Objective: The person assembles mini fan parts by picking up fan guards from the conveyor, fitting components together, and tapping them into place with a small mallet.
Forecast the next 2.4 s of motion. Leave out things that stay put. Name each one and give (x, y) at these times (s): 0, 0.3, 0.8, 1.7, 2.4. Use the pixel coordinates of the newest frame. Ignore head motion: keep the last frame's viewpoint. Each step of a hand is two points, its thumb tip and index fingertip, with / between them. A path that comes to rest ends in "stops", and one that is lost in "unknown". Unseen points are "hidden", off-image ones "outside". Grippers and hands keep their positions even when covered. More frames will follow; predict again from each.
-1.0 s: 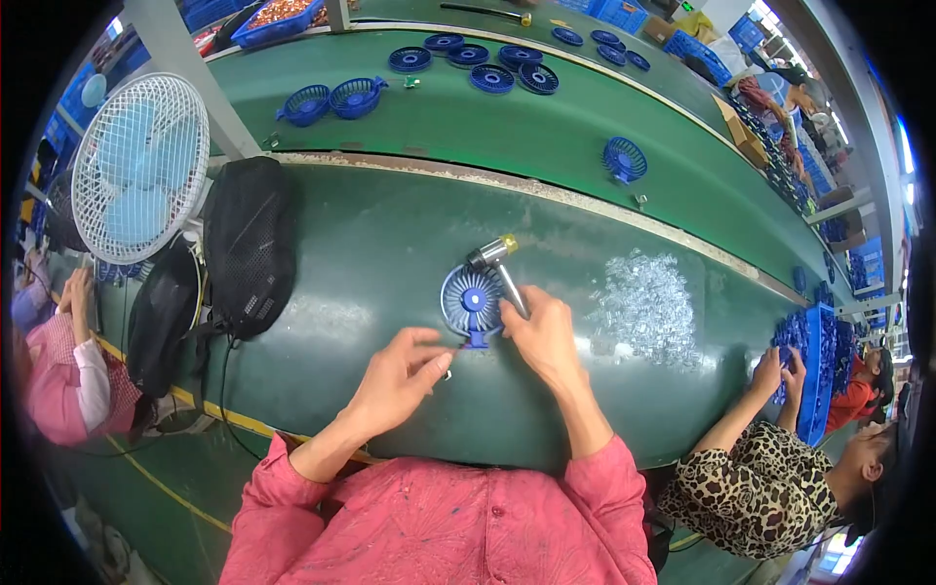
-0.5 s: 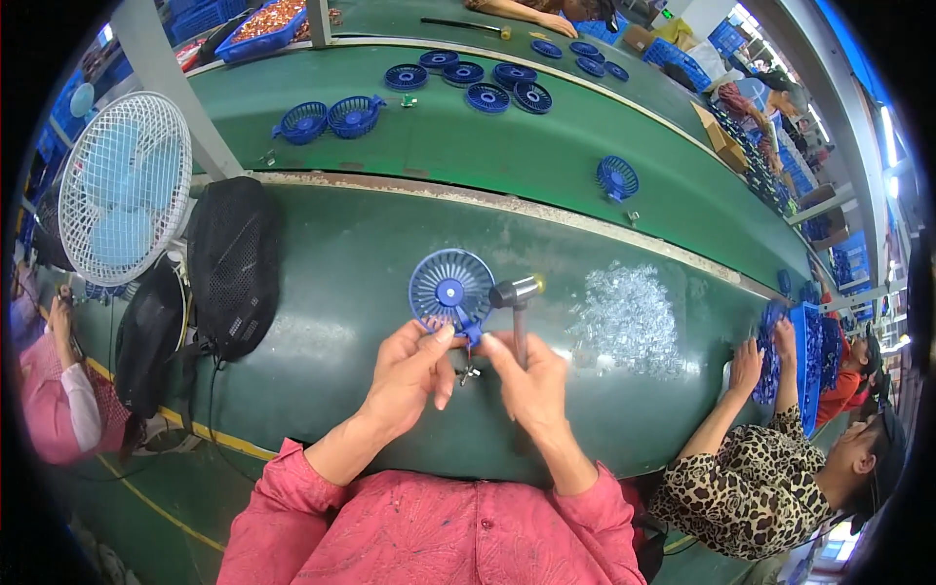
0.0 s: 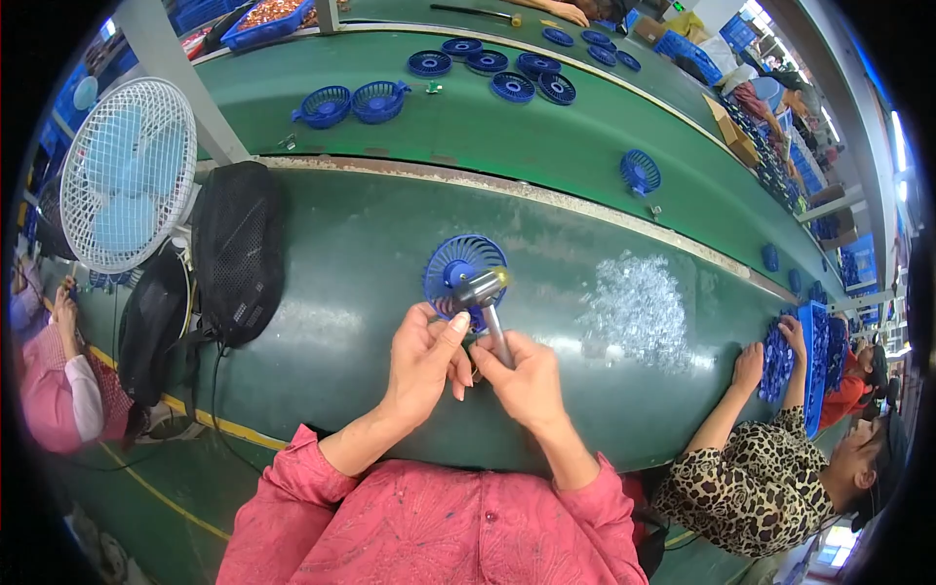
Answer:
small mallet with yellow and black head: (487, 303) (507, 308) (484, 333) (480, 376) (443, 388)
blue fan guard with wired circuit board: (464, 275) (468, 286) (467, 292) (471, 295) (495, 325)
left hand: (461, 316)/(454, 315) (455, 318)/(456, 322) (461, 341)/(458, 318) (469, 361)/(428, 291) (463, 380)/(427, 301)
right hand: (478, 351)/(482, 351) (494, 358)/(492, 360) (485, 378)/(485, 364) (488, 382)/(497, 356) (464, 395)/(473, 365)

